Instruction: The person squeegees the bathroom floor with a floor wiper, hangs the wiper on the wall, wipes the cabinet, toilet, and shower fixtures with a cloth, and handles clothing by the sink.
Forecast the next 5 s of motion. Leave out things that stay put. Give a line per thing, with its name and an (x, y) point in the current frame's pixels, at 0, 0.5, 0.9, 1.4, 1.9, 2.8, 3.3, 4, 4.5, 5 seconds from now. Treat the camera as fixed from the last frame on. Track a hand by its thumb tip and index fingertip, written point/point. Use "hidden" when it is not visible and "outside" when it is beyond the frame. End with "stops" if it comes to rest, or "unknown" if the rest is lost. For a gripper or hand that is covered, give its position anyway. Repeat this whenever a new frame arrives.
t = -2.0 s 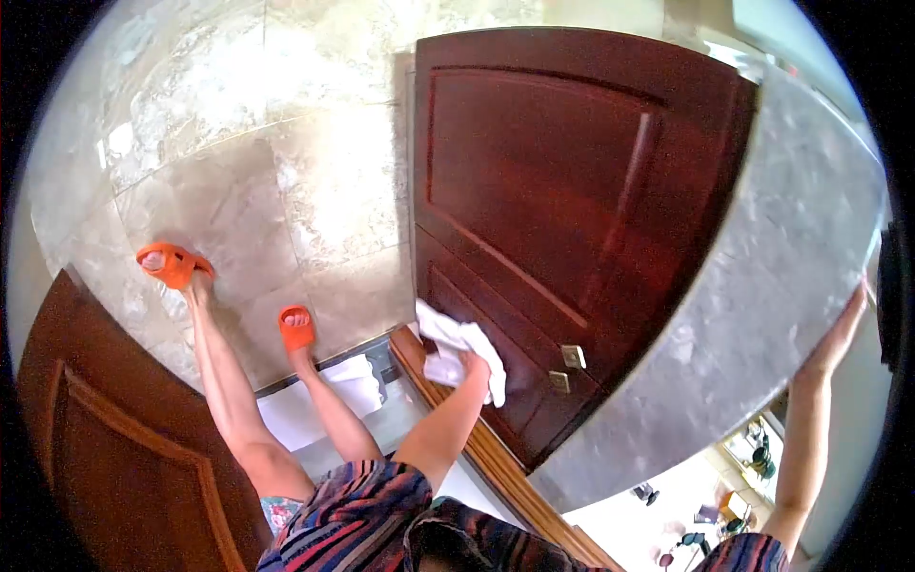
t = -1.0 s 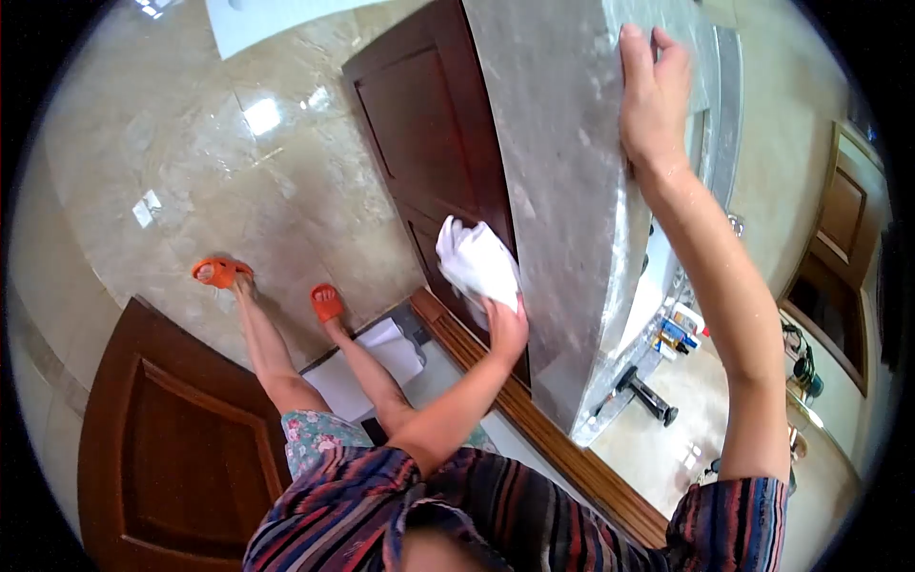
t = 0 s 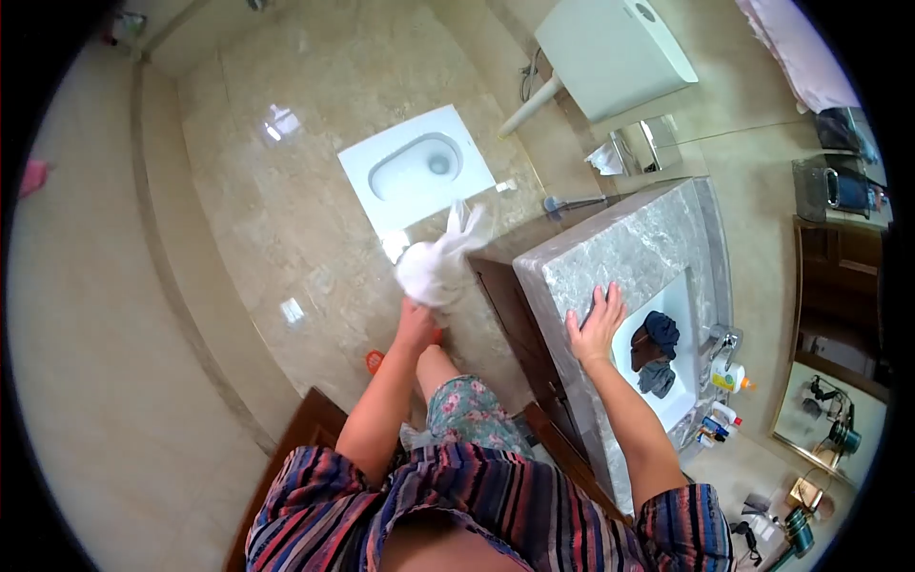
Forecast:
white towel: (436, 263) (592, 6) (656, 18) (632, 23) outside hidden hidden hidden hidden hidden
left hand: (433, 291)/(439, 280) (657, 45)/(649, 27) (664, 32)/(656, 21) (657, 24)/(648, 12) outside unknown
right hand: (571, 314)/(600, 288) (580, 313)/(610, 288) (585, 312)/(616, 287) (582, 313)/(607, 290) (523, 188)/(551, 181) unknown

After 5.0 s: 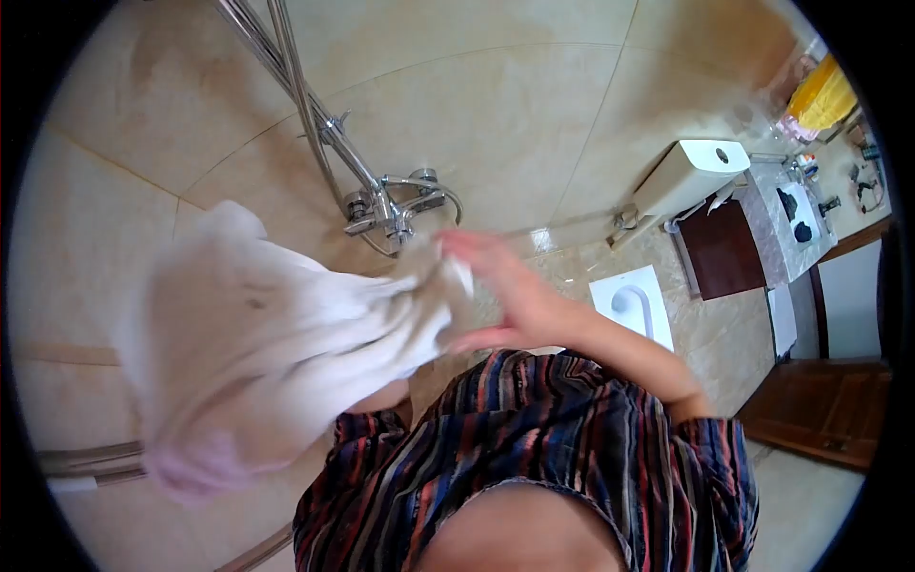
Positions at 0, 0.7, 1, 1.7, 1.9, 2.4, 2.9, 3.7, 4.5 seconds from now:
white towel: (279, 343) (427, 366) (415, 337) (316, 166) (338, 211) (383, 291) (410, 244) (433, 277) (333, 246)
left hand: (296, 369)/(224, 272) (396, 382)/(404, 384) (363, 364)/(375, 350) (346, 165)/(333, 162) (352, 178)/(341, 172) (386, 268)/(381, 262) (414, 233)/(401, 229) (418, 245)/(413, 240) (354, 216)/(339, 214)
right hand: (469, 334)/(457, 254) (437, 346)/(436, 351) (476, 299)/(468, 292) (511, 345)/(506, 326) (559, 351)/(558, 344) (603, 350)/(601, 345) (597, 352)/(595, 347) (612, 385)/(615, 377) (594, 385)/(595, 378)

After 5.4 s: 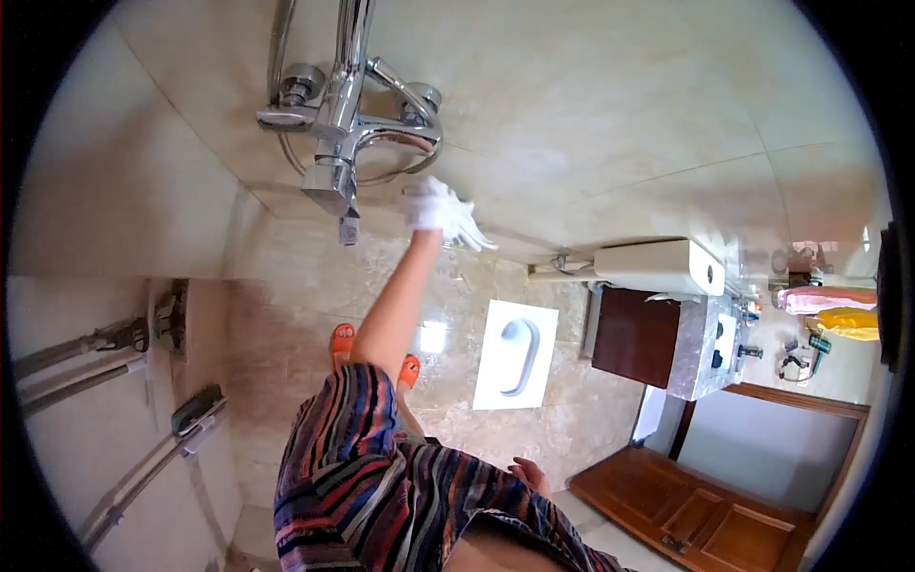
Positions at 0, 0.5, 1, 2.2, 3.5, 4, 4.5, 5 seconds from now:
white towel: (443, 213) (370, 134) (419, 127) (551, 482) (600, 532) outside outside outside
left hand: (436, 182)/(425, 172) (389, 150)/(377, 135) (477, 97)/(421, 64) (573, 551)/(593, 548) (634, 533)/(638, 526) (654, 516)/(656, 511) (670, 497)/(670, 491) (703, 415)/(704, 406)
right hand: (515, 469)/(515, 461) (533, 465)/(535, 455) (553, 459)/(550, 451) (538, 523)/(550, 510) outside outside unknown

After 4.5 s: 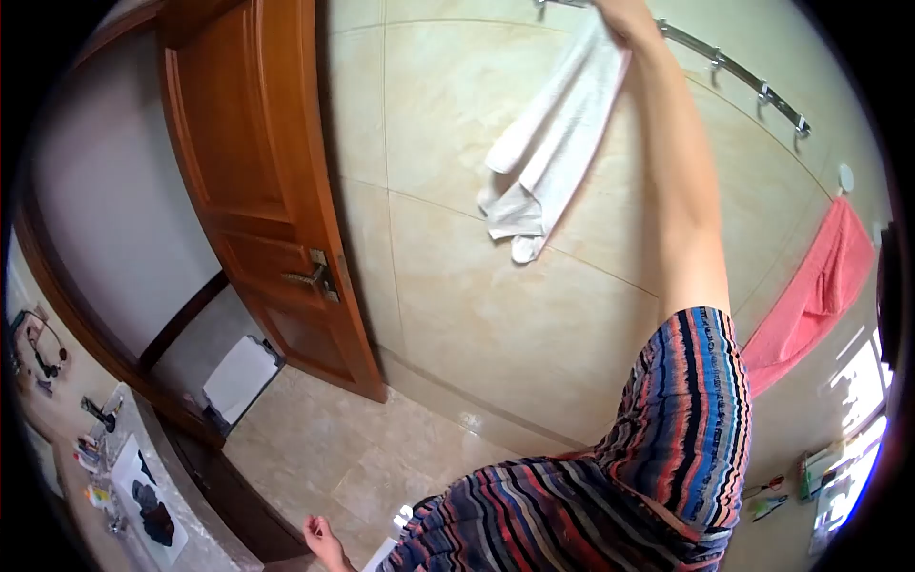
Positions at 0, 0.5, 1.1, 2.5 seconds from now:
white towel: (555, 143) (592, 261) stops
left hand: (320, 520)/(311, 518) (211, 534)/(206, 540) (168, 525)/(164, 529) outside
right hand: outside/(606, 17) (512, 147)/(533, 120) (211, 399)/(205, 391) outside

